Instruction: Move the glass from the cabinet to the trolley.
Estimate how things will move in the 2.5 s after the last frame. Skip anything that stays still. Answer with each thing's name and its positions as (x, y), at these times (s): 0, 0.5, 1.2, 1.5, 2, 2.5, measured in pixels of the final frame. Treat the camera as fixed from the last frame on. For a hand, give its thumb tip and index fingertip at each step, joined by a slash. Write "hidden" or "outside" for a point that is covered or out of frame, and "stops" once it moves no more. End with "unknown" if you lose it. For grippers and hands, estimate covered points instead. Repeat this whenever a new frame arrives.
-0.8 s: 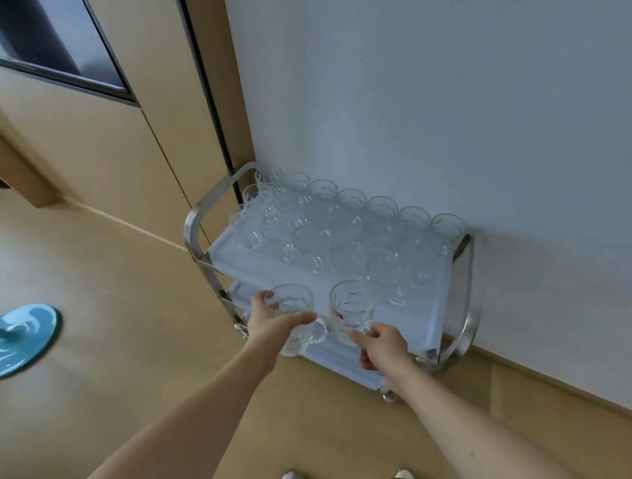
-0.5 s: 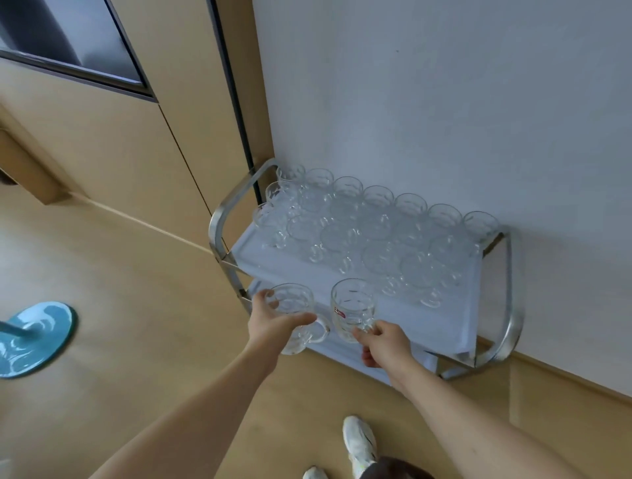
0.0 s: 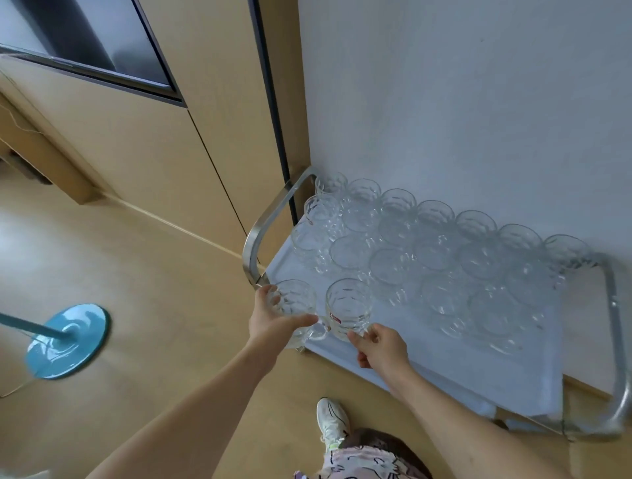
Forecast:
clear glass mug: (295, 308) (278, 271) (284, 267) (288, 267) (296, 268) (295, 269)
clear glass mug with red sticker: (350, 308) (331, 292) (334, 291) stops
left hand: (318, 318)/(277, 283) (294, 289)/(270, 253) (295, 285)/(275, 249) (297, 285)/(280, 247) (301, 290)/(289, 248) (304, 291)/(286, 245)
right hand: (350, 333)/(371, 345) (332, 319)/(346, 330) (336, 318)/(350, 325) (339, 315)/(349, 318) (340, 313)/(348, 313) (334, 312)/(350, 292)

